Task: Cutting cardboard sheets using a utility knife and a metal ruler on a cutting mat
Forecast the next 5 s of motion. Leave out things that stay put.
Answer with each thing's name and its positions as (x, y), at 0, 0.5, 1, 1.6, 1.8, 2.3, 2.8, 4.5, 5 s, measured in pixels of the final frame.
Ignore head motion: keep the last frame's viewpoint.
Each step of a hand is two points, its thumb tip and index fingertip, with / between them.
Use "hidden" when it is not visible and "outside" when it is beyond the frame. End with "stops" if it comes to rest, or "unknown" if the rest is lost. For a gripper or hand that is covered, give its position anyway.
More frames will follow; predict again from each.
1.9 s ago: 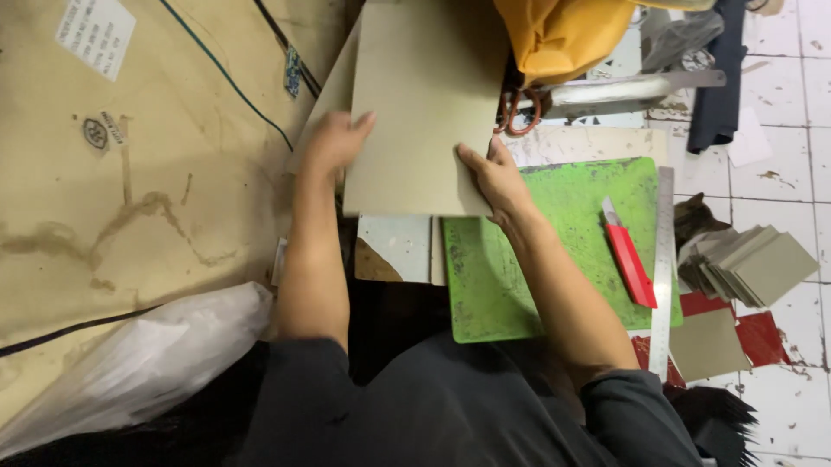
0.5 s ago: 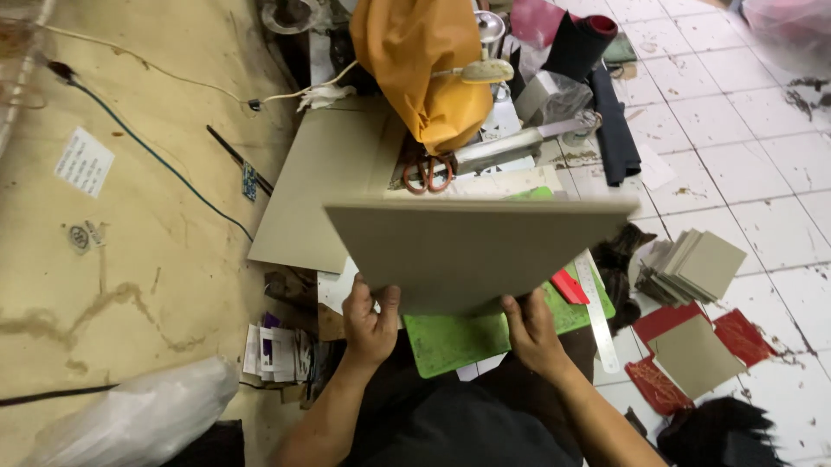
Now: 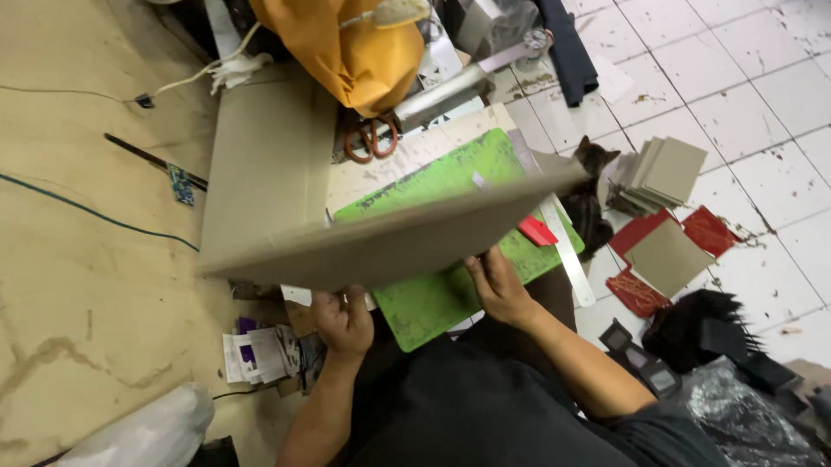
large grey cardboard sheet: (396, 240) (363, 176) (434, 199) (460, 233) (461, 225) (459, 222) (451, 225) (454, 202) (454, 202)
metal ruler: (553, 221) (553, 221) (551, 209) (566, 159) (493, 158) (478, 170) (488, 173) stops
red utility knife: (530, 226) (530, 226) (568, 238) (597, 231) (532, 215) (503, 211) (547, 174) (528, 169) (528, 169)
left hand: (352, 277)/(344, 271) (317, 263)/(302, 271) (375, 202)/(372, 199) (426, 207)/(413, 205) (424, 203)/(412, 200) (412, 200)/(392, 193) (360, 282)/(337, 265) unknown
right hand: (476, 262)/(473, 232) (488, 230)/(513, 190) (548, 252)/(583, 241) (570, 242)/(592, 208) (518, 228)/(528, 197) (498, 223)/(502, 196) (539, 182)/(549, 167) (673, 193)/(692, 209) (665, 179)/(688, 187)

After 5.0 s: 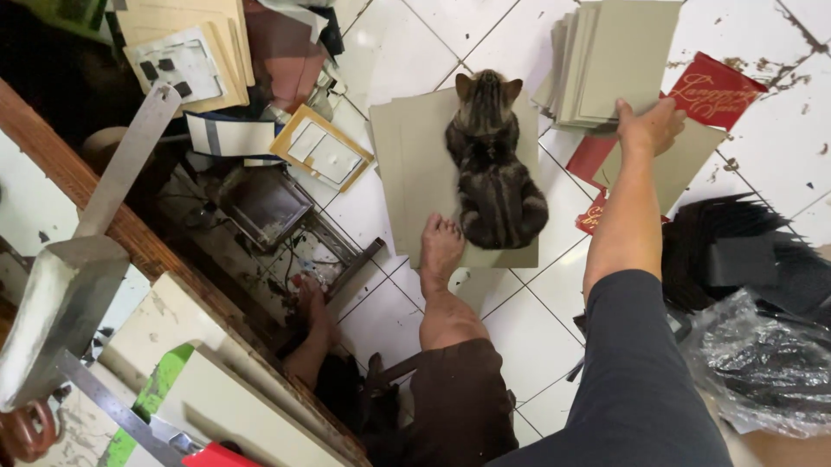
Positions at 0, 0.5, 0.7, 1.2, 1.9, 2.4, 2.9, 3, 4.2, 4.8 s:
small grey cardboard piece: (634, 58) (658, 77) (617, 185) outside outside outside outside outside outside outside
right hand: (619, 101)/(661, 102) (681, 118)/(699, 112) (661, 257)/(692, 235) outside outside outside outside outside outside outside

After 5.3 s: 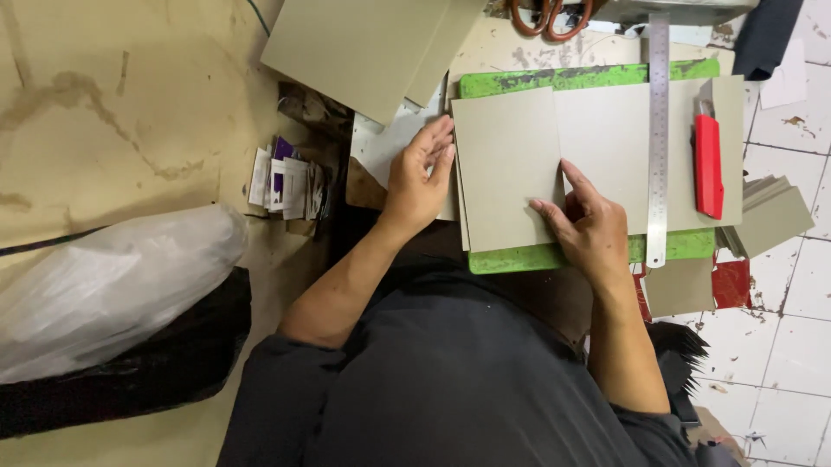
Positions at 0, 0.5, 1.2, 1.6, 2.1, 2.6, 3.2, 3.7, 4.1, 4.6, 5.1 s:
left hand: (451, 149)/(447, 117) (453, 148)/(448, 117) (455, 148)/(450, 117) (454, 149)/(448, 117) (452, 147)/(447, 117) (443, 126)/(439, 97) (475, 137)/(462, 98) (456, 198)/(441, 159) (464, 246)/(461, 214) (460, 161)/(450, 123) (461, 212)/(454, 175)
right hand: (537, 204)/(564, 164) (530, 202)/(559, 162) (526, 202)/(552, 165) (523, 202)/(552, 164) (496, 246)/(509, 200) stops

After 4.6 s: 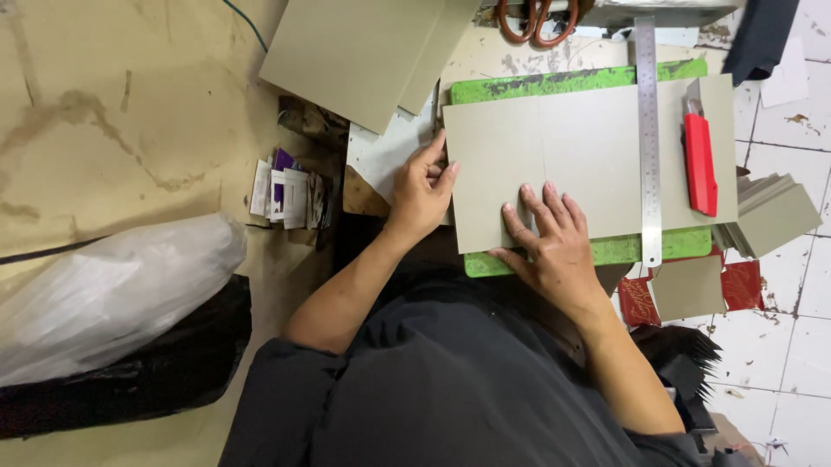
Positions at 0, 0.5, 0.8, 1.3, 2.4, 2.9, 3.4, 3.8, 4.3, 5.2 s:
metal ruler: (648, 141) (648, 141) (648, 141) (648, 141) (646, 159) (527, 159) stops
red utility knife: (700, 157) (700, 157) (700, 157) (700, 157) (663, 232) (536, 273) stops
left hand: (453, 168)/(441, 131) (454, 217)/(447, 181) (457, 255)/(452, 226) (523, 163)/(525, 115) (521, 198)/(526, 112) (522, 197)/(515, 109) (520, 201)/(525, 109) stops
right hand: (492, 252)/(503, 210) (490, 252)/(502, 208) (489, 251)/(502, 208) (494, 251)/(508, 205) (627, 240)/(674, 247) (530, 283)/(555, 243) (538, 279)/(558, 235) stops

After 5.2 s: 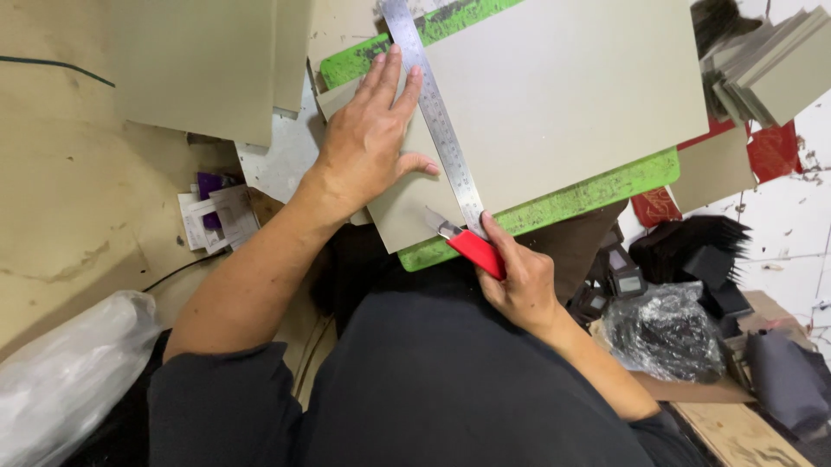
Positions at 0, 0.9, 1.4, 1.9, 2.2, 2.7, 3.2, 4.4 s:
metal ruler: (439, 123) (442, 126) (440, 126) (442, 125) (441, 124) (442, 125) (448, 145) (448, 145)
red utility knife: (474, 250) (477, 250) (477, 250) (476, 249) (476, 251) (476, 250) (523, 160) (454, 114)
left hand: (438, 177)/(416, 67) (445, 177)/(413, 66) (443, 176)/(413, 67) (442, 176)/(413, 66) (440, 175)/(412, 66) (463, 182)/(415, 64) (465, 193)/(425, 87) (462, 186)/(430, 80)
right hand: (487, 263)/(488, 219) (491, 267)/(490, 219) (489, 267)/(489, 219) (488, 265)/(489, 217) (486, 265)/(488, 219) (490, 265)/(490, 216) (518, 194)/(527, 143) (455, 188)/(458, 104)

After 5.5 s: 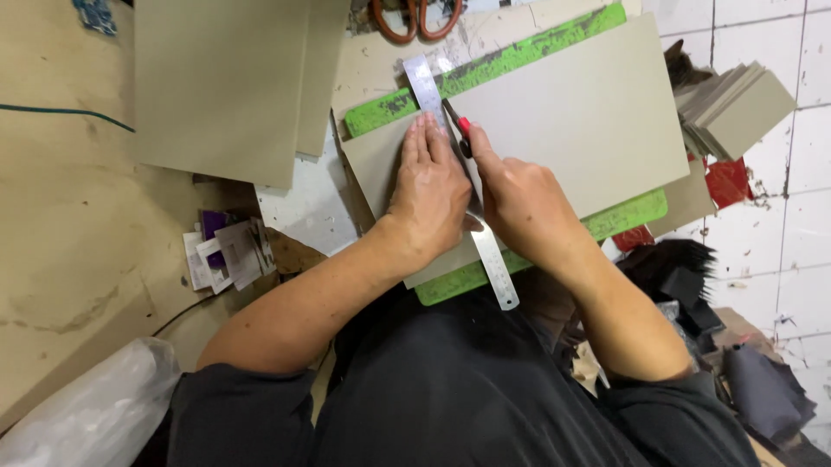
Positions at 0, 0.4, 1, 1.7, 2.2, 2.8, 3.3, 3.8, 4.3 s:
red utility knife: (465, 131) (521, 282) (478, 136) (522, 287) (482, 153) (518, 271) (499, 176) (462, 136) (526, 294)
right hand: (489, 175)/(470, 128) (543, 348)/(532, 282) (501, 192)/(490, 130) (546, 355)/(536, 291) (468, 228)/(495, 148) (541, 335)/(523, 267) (528, 231)/(510, 170) (495, 189)/(471, 130) (560, 365)/(537, 295)

